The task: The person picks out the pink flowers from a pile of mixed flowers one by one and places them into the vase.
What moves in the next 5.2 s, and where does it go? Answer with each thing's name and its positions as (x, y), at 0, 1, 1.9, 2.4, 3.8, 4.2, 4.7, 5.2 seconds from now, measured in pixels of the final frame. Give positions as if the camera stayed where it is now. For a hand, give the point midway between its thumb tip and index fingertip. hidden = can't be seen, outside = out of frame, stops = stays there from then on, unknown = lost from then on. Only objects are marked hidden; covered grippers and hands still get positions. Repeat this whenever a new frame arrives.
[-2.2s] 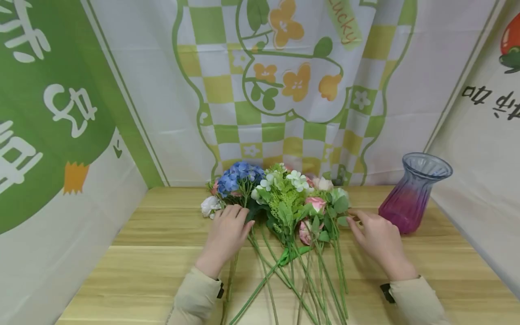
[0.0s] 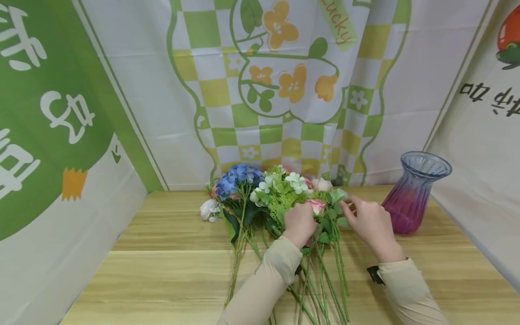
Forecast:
single pink rose: (317, 208) (314, 193) (298, 165) (283, 142) (269, 152) (270, 158) (268, 160) (270, 162)
left hand: (303, 220) (298, 212) (293, 182) (279, 161) (277, 169) (278, 174) (275, 177) (277, 179)
right hand: (333, 203) (334, 199) (328, 191) (329, 188) (310, 184) (300, 191) (298, 195) (298, 196)

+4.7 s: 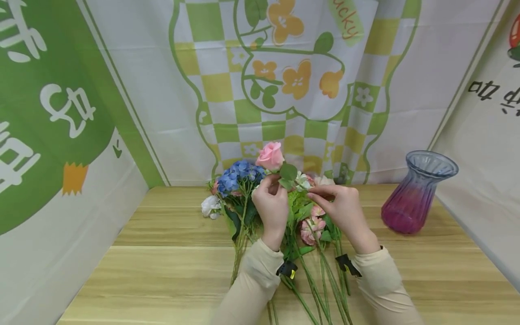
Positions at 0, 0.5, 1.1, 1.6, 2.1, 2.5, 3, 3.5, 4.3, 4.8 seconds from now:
single pink rose: (271, 158) (273, 160) (286, 149) (318, 130) (351, 113) (378, 94) (399, 62) (416, 29) outside (426, 11)
left hand: (278, 176) (280, 177) (276, 175) (256, 173) (236, 182) (231, 186) (220, 190) (214, 196) (202, 202) (200, 203)
right hand: (301, 193) (301, 194) (308, 190) (327, 180) (341, 169) (358, 155) (376, 131) (395, 104) (411, 74) (416, 83)

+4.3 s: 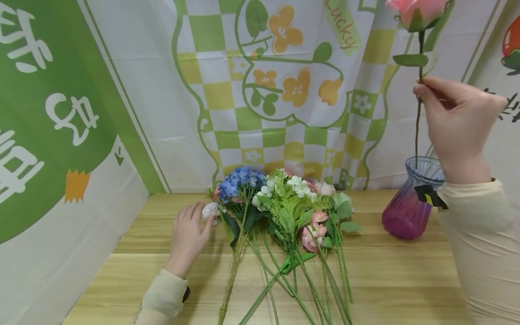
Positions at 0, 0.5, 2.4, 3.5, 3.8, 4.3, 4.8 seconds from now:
single pink rose: (419, 12) (420, 23) (418, 90) (402, 114) (402, 115) (407, 117) (407, 117)
left hand: (203, 208) (201, 209) (192, 212) (191, 212) (192, 212) (191, 212) (198, 210)
right hand: (407, 82) (412, 90) (407, 140) (399, 154) stops

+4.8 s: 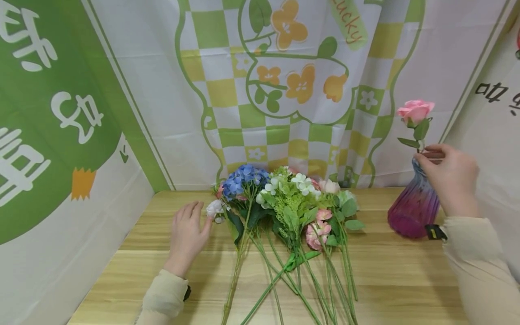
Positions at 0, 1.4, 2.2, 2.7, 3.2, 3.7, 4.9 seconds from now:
pink multi-bloom peony stem: (314, 184) (314, 184) (314, 184) (314, 184) (314, 184) (311, 185) (315, 170)
left hand: (202, 208) (283, 201) (314, 213) (307, 213) (305, 209) (305, 205) (314, 194)
right hand: (411, 151) (369, 179) (356, 186) (355, 186) (358, 185) stops

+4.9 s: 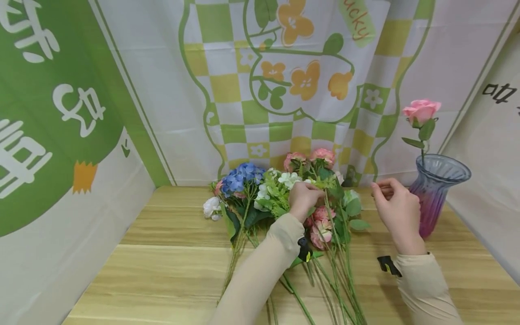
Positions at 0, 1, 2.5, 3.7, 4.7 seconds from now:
pink multi-bloom peony stem: (318, 169) (320, 150) (281, 139) (272, 144) (277, 143)
left hand: (316, 193) (320, 175) (295, 164) (288, 169) (290, 169)
right hand: (365, 184) (368, 183) (330, 177) (307, 186) (305, 188)

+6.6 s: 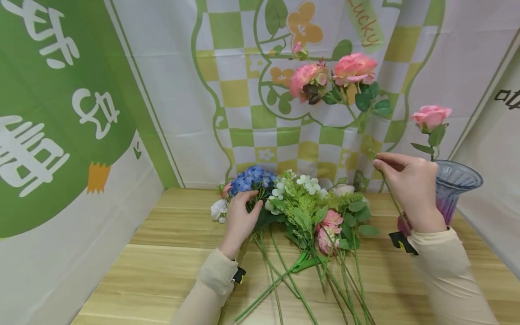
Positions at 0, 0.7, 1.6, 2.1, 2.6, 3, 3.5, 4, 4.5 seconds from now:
pink multi-bloom peony stem: (356, 104) (394, 77) (431, 53) (448, 51) (457, 46) (453, 41) (431, 53) (419, 48) (403, 48)
left hand: (254, 195) (241, 206) (223, 210) (220, 210) stops
right hand: (365, 157) (394, 139) (428, 105) (437, 91) (443, 72) (440, 65) (423, 82) (413, 82) (406, 89)

